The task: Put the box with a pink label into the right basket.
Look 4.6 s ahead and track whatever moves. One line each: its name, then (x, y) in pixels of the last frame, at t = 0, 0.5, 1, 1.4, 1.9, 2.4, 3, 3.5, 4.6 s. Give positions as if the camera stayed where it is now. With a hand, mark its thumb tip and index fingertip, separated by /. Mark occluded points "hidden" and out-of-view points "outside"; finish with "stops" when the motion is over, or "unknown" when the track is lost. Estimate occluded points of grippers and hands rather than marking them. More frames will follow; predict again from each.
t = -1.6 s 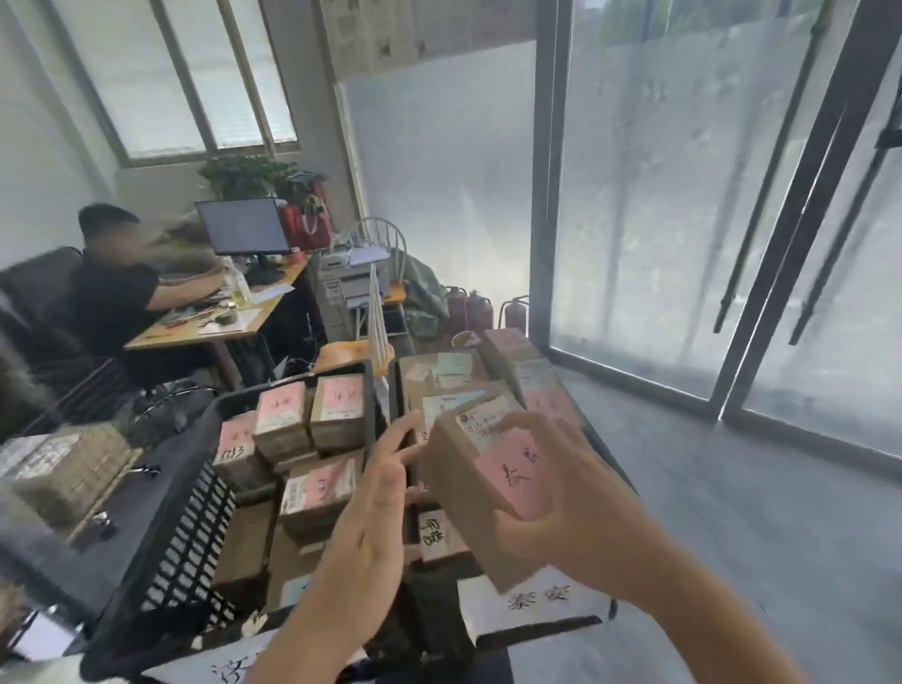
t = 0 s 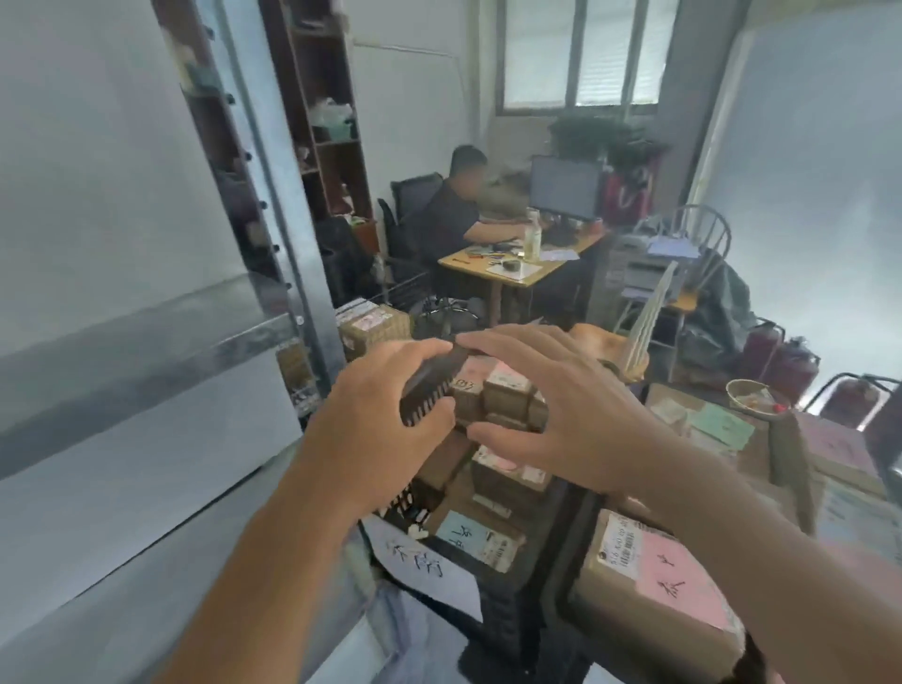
left hand: (452, 394)/(452, 337) outside unknown
right hand: (471, 424)/(461, 334) outside unknown

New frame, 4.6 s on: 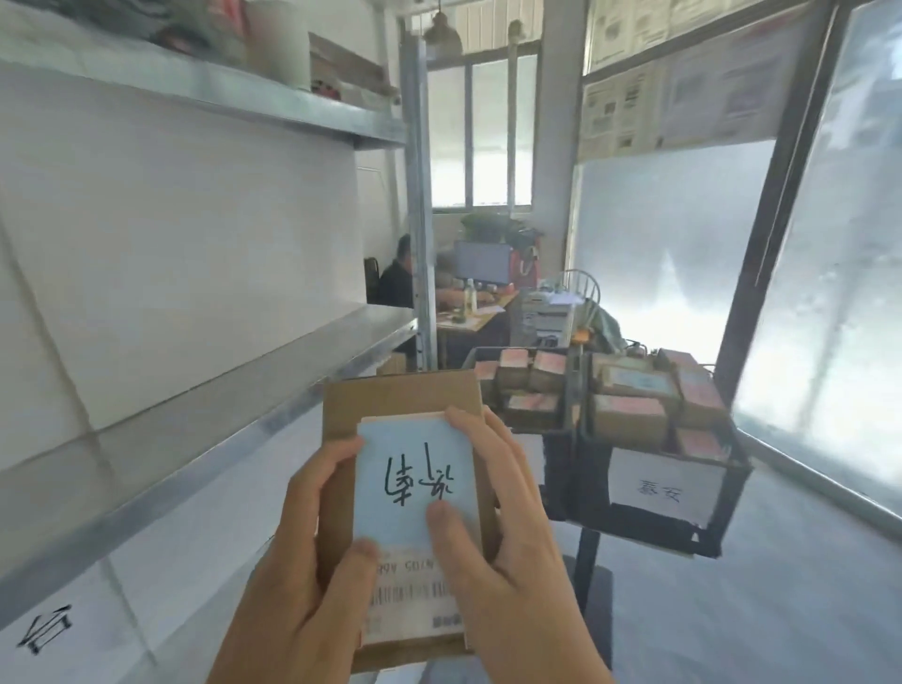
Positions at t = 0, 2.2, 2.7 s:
taped cardboard box with blue label: (404, 508) (485, 376) (483, 395)
left hand: (387, 530)/(362, 426) (461, 363)/(464, 360) (464, 379)/(468, 375)
right hand: (426, 499)/(441, 423) (465, 372)/(493, 362) (474, 390)/(495, 382)

